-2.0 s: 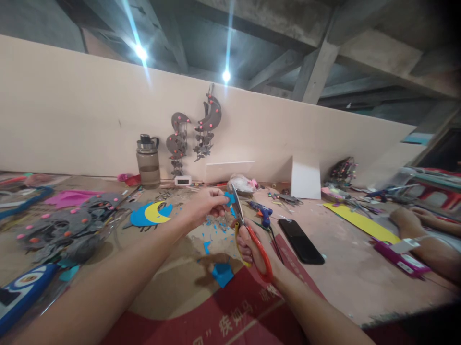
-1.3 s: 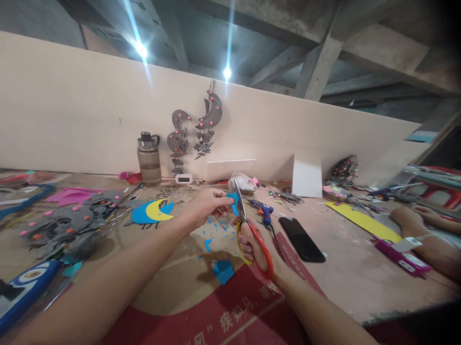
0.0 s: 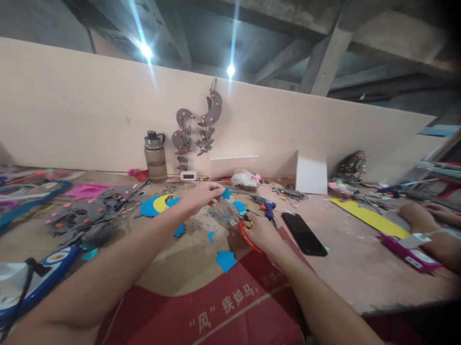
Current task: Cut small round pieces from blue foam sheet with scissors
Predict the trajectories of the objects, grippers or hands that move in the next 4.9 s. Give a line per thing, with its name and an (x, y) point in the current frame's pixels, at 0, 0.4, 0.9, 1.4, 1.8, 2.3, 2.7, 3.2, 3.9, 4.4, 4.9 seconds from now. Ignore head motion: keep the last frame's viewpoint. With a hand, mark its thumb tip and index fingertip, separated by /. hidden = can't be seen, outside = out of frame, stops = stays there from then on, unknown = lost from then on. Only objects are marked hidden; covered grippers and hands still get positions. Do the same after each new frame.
red and yellow scissors: (243, 221) (241, 225) (240, 227) (249, 211) (248, 209) (246, 212) (245, 211) (244, 211) (240, 215) (238, 215) (249, 212)
small blue foam disc: (226, 194) (187, 218) (180, 229) stops
blue foam piece: (225, 261) (225, 261) (225, 261) (225, 261) (225, 261) (225, 261) (225, 261) (235, 264) (234, 277) (224, 282) (229, 229)
left hand: (228, 189)/(225, 196) (189, 217)/(190, 216) (180, 230)/(180, 226) (221, 238)/(218, 232) (224, 239)/(217, 223) (230, 229)/(228, 229) (233, 264)/(227, 252) (241, 271)/(231, 249) (241, 275)/(231, 258) (227, 288)/(229, 270) (237, 224)/(230, 222)
right hand: (241, 223)/(243, 222) (236, 229)/(241, 223) (241, 232)/(242, 225) (244, 212)/(246, 203) (243, 212)/(244, 204) (241, 214)/(243, 204) (241, 214)/(242, 205) (240, 214)/(240, 207) (236, 218)/(237, 208) (233, 221)/(234, 211) (243, 212)/(243, 213)

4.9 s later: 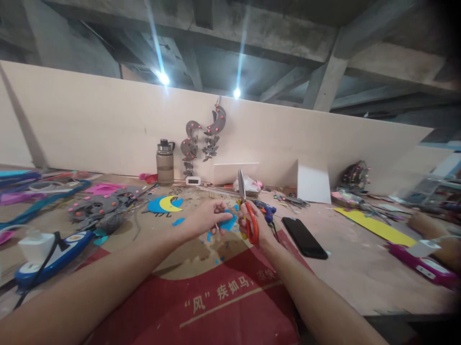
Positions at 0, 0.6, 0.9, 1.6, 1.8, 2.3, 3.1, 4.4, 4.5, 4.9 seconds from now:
red and yellow scissors: (246, 207) (260, 199) (256, 203) (243, 212) stops
blue foam piece: (227, 220) (245, 191) (229, 185) (226, 185) (228, 186) (227, 186) (227, 184) (229, 186) (229, 186) (227, 182)
left hand: (234, 215)/(228, 215) (245, 189)/(241, 197) (234, 184)/(230, 187) (229, 186)/(220, 187) (230, 188)/(221, 189) (230, 187)/(223, 189) (231, 184)/(227, 187) stops
right hand: (240, 205)/(241, 209) (249, 200)/(258, 196) unknown

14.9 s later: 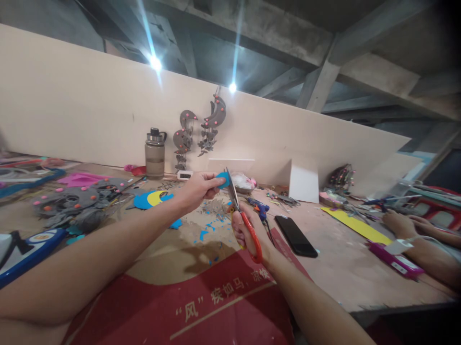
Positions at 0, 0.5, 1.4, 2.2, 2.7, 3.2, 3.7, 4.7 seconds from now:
blue foam piece: (223, 179) (225, 183) (225, 182) (225, 182) (225, 184) (223, 183) (224, 182) (210, 171)
left hand: (229, 180)/(218, 188) (230, 183)/(221, 188) (230, 183)/(219, 189) (229, 183)/(217, 188) (228, 184)/(217, 190) (228, 183)/(219, 190) (228, 183)/(221, 189) (214, 171)/(207, 176)
right hand: (229, 213)/(234, 219) (232, 210)/(236, 218) (231, 210)/(237, 218) (233, 210)/(235, 218) (231, 210)/(236, 218) (230, 212)/(235, 219) (229, 211)/(235, 218) (234, 226)/(233, 218)

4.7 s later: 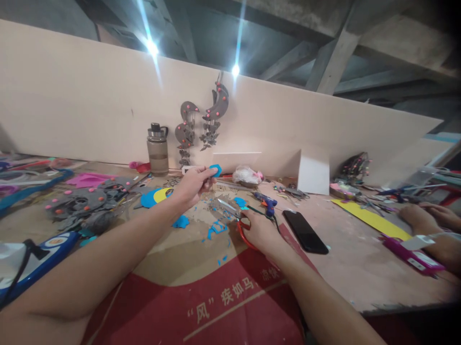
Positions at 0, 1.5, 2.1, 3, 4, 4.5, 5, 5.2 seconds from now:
red and yellow scissors: (239, 217) (221, 210) (221, 210) (236, 213) (238, 197) stops
blue foam piece: (215, 171) (211, 188) (221, 188) (229, 175) (223, 173) stops
left hand: (219, 170)/(212, 176) (213, 189)/(211, 195) (224, 190)/(220, 197) (234, 175)/(228, 179) (228, 173)/(219, 175) stops
right hand: (241, 225)/(240, 216) (183, 298)/(184, 253) (233, 224)/(230, 224) (243, 224)/(241, 214) (230, 202)/(228, 198) (229, 202)/(231, 197) (229, 202)/(229, 201) (228, 202)/(229, 203)

